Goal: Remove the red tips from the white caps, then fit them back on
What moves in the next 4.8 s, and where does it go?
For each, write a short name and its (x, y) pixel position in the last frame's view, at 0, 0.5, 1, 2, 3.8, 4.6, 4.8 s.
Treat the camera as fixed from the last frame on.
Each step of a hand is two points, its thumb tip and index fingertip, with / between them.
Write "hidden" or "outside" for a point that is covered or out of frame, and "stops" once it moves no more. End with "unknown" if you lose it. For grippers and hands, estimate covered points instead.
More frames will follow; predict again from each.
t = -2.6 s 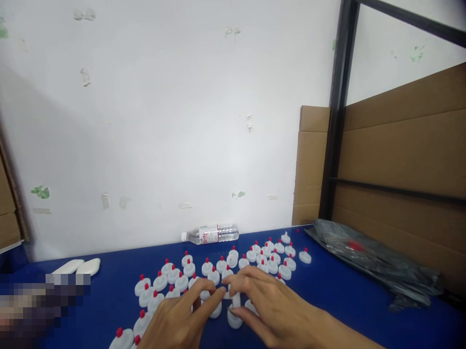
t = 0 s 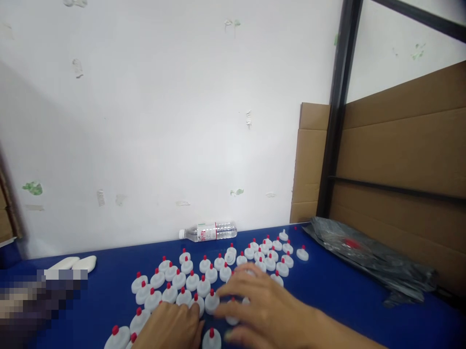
white cap with red tip: (283, 236) (283, 236) (282, 237) (229, 298) (242, 275) stops
right hand: (228, 323)/(219, 310) (277, 231)/(281, 228) (274, 233)/(277, 230) (234, 316)/(227, 311) (242, 277)/(237, 276) (244, 272)/(236, 279) (248, 270)/(233, 264)

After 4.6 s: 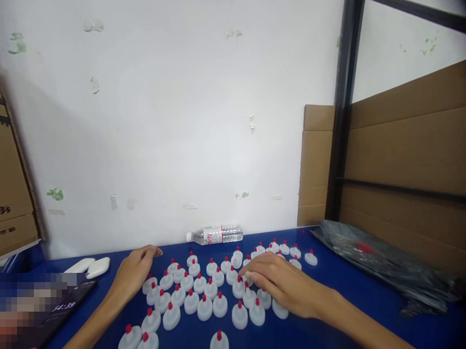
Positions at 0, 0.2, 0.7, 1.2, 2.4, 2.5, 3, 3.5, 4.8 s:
left hand: (153, 249)/(160, 255) (156, 252)/(164, 261) (158, 255)/(164, 261) (160, 257)/(165, 264) (162, 257)/(166, 265) (162, 257)/(167, 264) (165, 253)/(171, 262) (168, 253)/(176, 262) (174, 252)/(186, 251)
right hand: (250, 275)/(243, 283) (254, 274)/(239, 267) (254, 286)/(246, 278) (254, 291)/(253, 280) (252, 295)/(247, 286) (253, 296)/(248, 288) (249, 280)/(247, 285) (239, 266)/(231, 265) (290, 222)/(281, 241)

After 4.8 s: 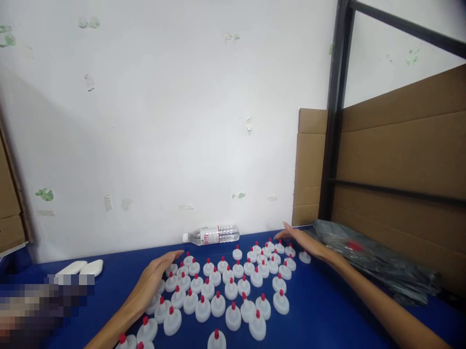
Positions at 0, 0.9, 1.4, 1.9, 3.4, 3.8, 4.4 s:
bunch of white caps with red tips: (217, 285) (225, 295) (225, 296) (225, 296) hidden (222, 296) (218, 303)
left hand: (171, 253)/(183, 252) (171, 250)/(184, 243) (158, 246)/(172, 253) (168, 259)/(164, 257) unknown
right hand: (286, 222)/(277, 241) (275, 224)/(264, 234) (279, 226)/(279, 226) (272, 229)/(274, 229) unknown

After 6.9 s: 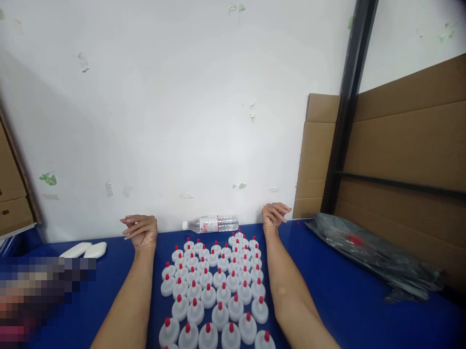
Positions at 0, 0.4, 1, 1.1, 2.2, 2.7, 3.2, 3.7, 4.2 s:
right hand: (296, 213)/(291, 207) (291, 210)/(289, 209) (292, 207)/(286, 203) (291, 207)/(285, 202) (275, 194)/(269, 190) (273, 194)/(267, 191) stops

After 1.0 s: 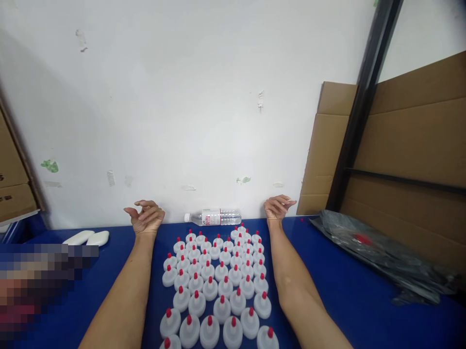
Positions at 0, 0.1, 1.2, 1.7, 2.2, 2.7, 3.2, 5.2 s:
left hand: (131, 201)/(138, 196) (130, 200)/(138, 196) (169, 197)/(175, 198) unknown
right hand: (297, 203)/(292, 198) (296, 202)/(291, 198) (280, 189)/(274, 185) (278, 189)/(272, 185) (277, 190)/(272, 186) stops

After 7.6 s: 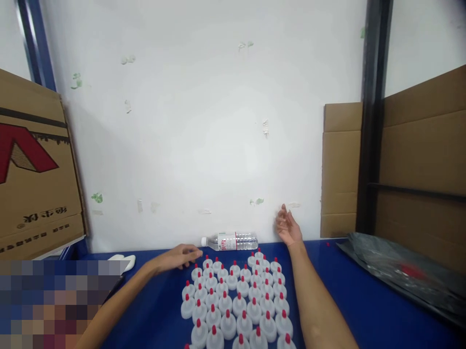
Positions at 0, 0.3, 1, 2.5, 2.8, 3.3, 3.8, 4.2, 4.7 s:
white cap with red tip: (197, 274) (197, 271) (187, 261) (242, 309) (279, 239) (283, 253) (283, 263) stops
left hand: (199, 253)/(200, 254) (201, 265)/(199, 270) (191, 250)/(190, 255) (227, 304)/(227, 328) (194, 260)/(185, 284) (176, 274)/(182, 276) (182, 281)/(183, 283) (195, 270)/(183, 284) (186, 274)/(178, 287)
right hand: (287, 211)/(280, 208) (269, 220)/(262, 219) (258, 220)/(253, 223) (233, 318)/(228, 291) (277, 243)/(274, 235) (280, 250)/(281, 253) (286, 258)/(285, 259) (274, 249)/(273, 254) (268, 257)/(267, 265)

